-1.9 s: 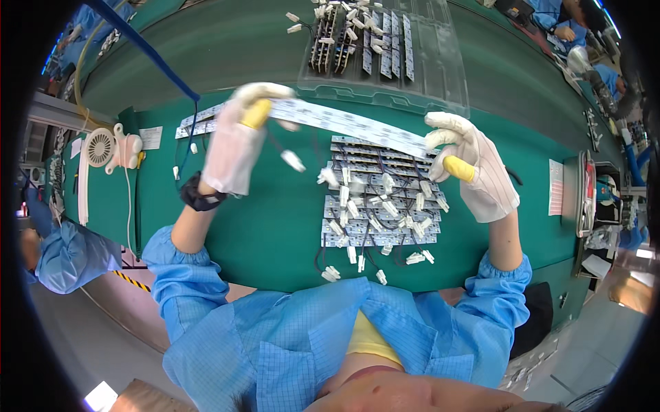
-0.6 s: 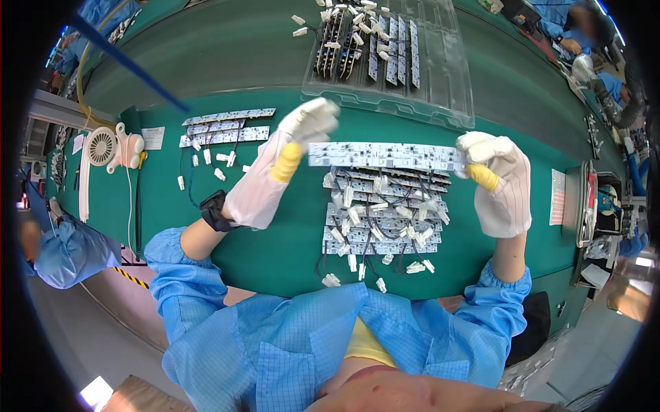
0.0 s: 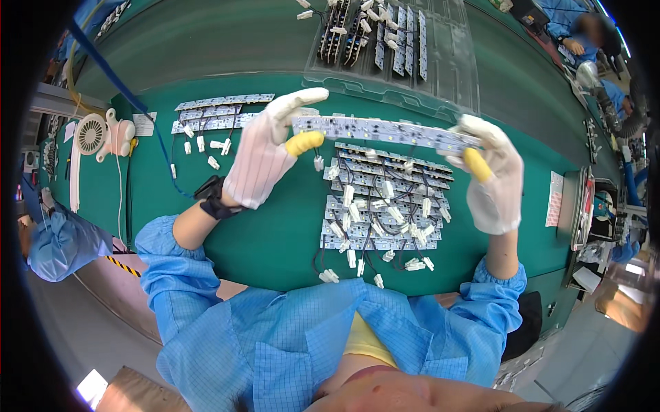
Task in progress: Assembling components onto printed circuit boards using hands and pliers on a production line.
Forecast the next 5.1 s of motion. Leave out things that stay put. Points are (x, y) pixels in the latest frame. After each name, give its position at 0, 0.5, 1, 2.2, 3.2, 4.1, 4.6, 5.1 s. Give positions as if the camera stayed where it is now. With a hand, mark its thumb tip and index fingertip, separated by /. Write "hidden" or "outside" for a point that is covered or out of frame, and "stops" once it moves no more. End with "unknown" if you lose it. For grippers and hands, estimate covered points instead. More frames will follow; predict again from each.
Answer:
white LED circuit board strip with wires: (384, 131) (399, 153) (395, 148) (394, 145) (388, 135) (397, 136) (383, 143) (396, 140)
left hand: (327, 140)/(321, 96) (331, 185)/(332, 132) (325, 170)/(324, 119) (292, 129)/(292, 93) (305, 126)/(302, 82) (303, 128)/(300, 85) (305, 165)/(320, 106) (284, 118)/(293, 105)
right hand: (470, 150)/(463, 120) (507, 173)/(483, 129) (495, 165)/(483, 137) (485, 187)/(470, 148) (485, 171)/(474, 138) (489, 165)/(469, 134) (486, 146)/(464, 122) (476, 181)/(465, 159)

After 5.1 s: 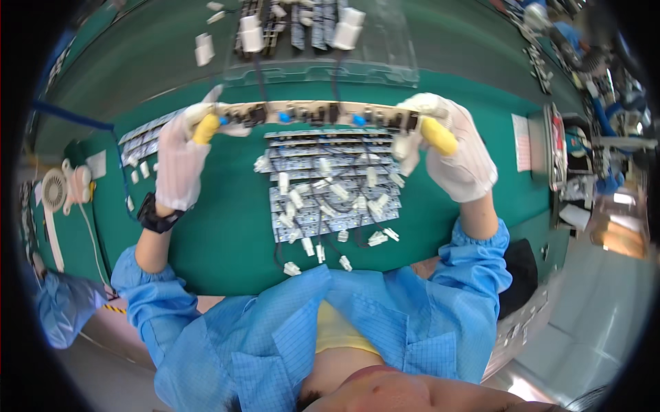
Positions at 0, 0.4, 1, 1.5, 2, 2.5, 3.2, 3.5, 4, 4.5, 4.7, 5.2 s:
white LED circuit board strip with wires: (316, 113) (310, 112) (164, 114) (151, 115) stops
white LED circuit board strip with wires: (330, 133) (330, 133) (323, 133) (322, 123) (308, 127) stops
left hand: (213, 123)/(219, 107) (209, 121)/(229, 105) (117, 127)/(124, 115) (222, 121)/(234, 84) (240, 145)/(265, 122) (252, 167)/(248, 121) (248, 158)/(235, 100) (248, 164)/(241, 110) (242, 162)/(236, 114) (221, 153)/(219, 104) (210, 145)/(219, 104) (220, 153)/(213, 101)
right hand: (415, 136)/(400, 116) (424, 101)/(400, 113) (380, 136)/(371, 125) (387, 115)/(381, 106) (384, 130)/(391, 93) (419, 108)/(403, 86) (419, 112)/(407, 94) (422, 108)/(406, 93) (430, 113)/(413, 91) (425, 124)/(408, 101) (422, 125)/(403, 106) (425, 126)/(408, 104)

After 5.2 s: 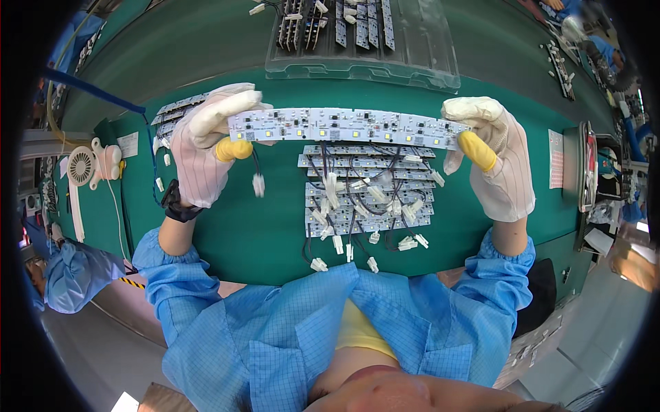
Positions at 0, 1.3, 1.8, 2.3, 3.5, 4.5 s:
white LED circuit board strip with wires: (349, 125) (341, 113) (342, 107) (346, 110) (349, 109) (201, 90)
left hand: (255, 144)/(250, 92) (248, 125)/(243, 81) (257, 112)/(257, 74) (270, 138)/(267, 90) (254, 98)/(259, 82) (155, 104)/(161, 91)
right hand: (465, 134)/(448, 109) (468, 141)/(437, 99) (453, 141)/(438, 106) (462, 122)/(444, 93) (477, 131)/(432, 119) (422, 136)/(413, 114)

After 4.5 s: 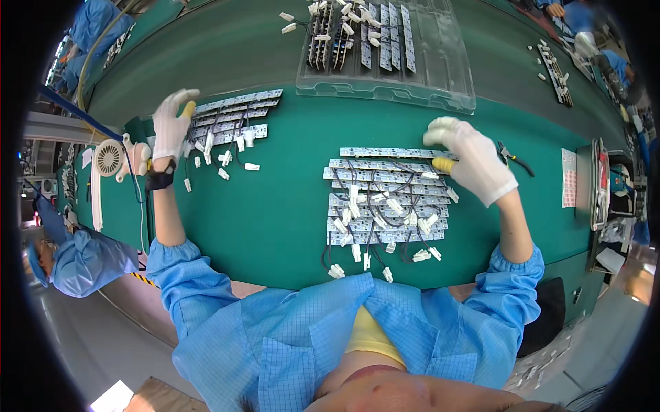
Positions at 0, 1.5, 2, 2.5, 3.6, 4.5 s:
white LED circuit board strip with wires: (394, 152) (373, 137) (375, 136) (378, 134) (367, 129) (375, 131)
left hand: (190, 108)/(196, 96) (319, 172)/(313, 123) (306, 158)/(308, 120) (285, 132)/(287, 97) (308, 160)/(307, 110) (294, 118)/(297, 94)
right hand: (440, 156)/(432, 135) (480, 123)/(465, 113) (481, 138)/(468, 122) (474, 150)/(461, 124) (474, 138)/(463, 113) (475, 166)/(454, 121)

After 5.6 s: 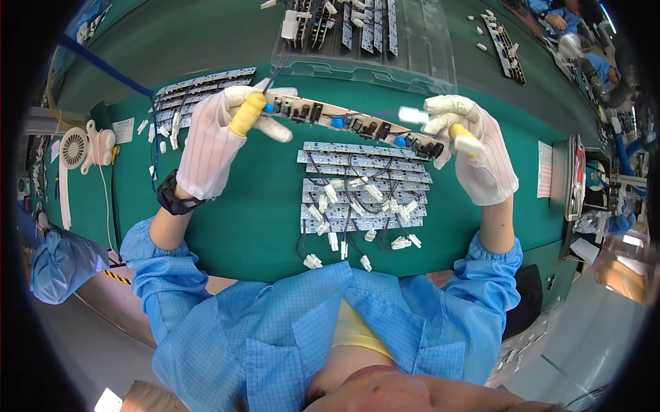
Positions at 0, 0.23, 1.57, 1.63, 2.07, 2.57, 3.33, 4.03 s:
white LED circuit board strip with wires: (353, 123) (352, 119) (211, 59) (193, 71) (215, 68) hidden hidden hidden
bunch of wired LED circuit boards: (188, 102) (188, 102) (188, 102) (188, 102) (217, 91) (172, 27) (143, 32) (143, 32)
bunch of wired LED circuit boards: (504, 48) (504, 48) (504, 48) (504, 48) (504, 48) (504, 48) (477, 31) (374, 123)
left hand: (259, 121)/(270, 95) (239, 108)/(262, 100) (152, 68)/(166, 56) (141, 78)/(153, 69) (187, 137)/(185, 78) (162, 16)/(157, 13) (253, 68)/(260, 33) (338, 175)/(339, 146)
right hand: (452, 129)/(434, 107) (458, 113)/(437, 97) (404, 113)/(393, 109) (401, 112)/(390, 108) (406, 117)/(396, 110) (437, 107)/(433, 104) (487, 56)/(481, 40) (416, 156)/(396, 129)

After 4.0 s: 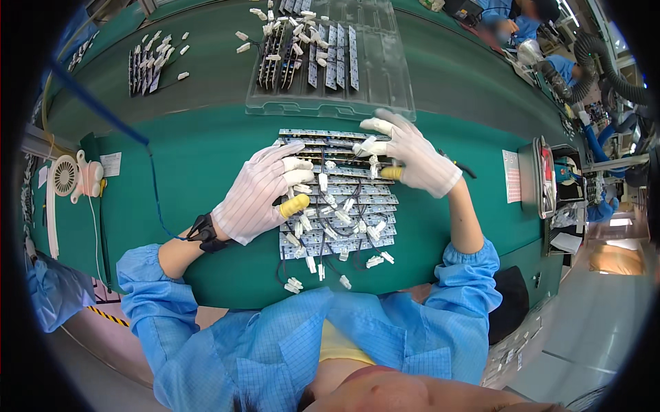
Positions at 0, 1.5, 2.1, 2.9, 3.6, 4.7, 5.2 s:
white LED circuit board strip with wires: (338, 168) (322, 160) (325, 161) (328, 160) (325, 159) (313, 153) (314, 156)
left hand: (309, 201)/(309, 176) (268, 185)/(263, 142) (263, 189)/(256, 147) (234, 158)/(229, 128) (232, 159)/(226, 130) (249, 172)/(247, 130) (239, 145)/(235, 119)
right hand: (381, 180)/(360, 157) (402, 146)/(395, 135) (412, 150)/(402, 135) (412, 164)/(396, 143) (410, 167)/(395, 141) (400, 155)/(391, 136) (404, 180)/(382, 148)

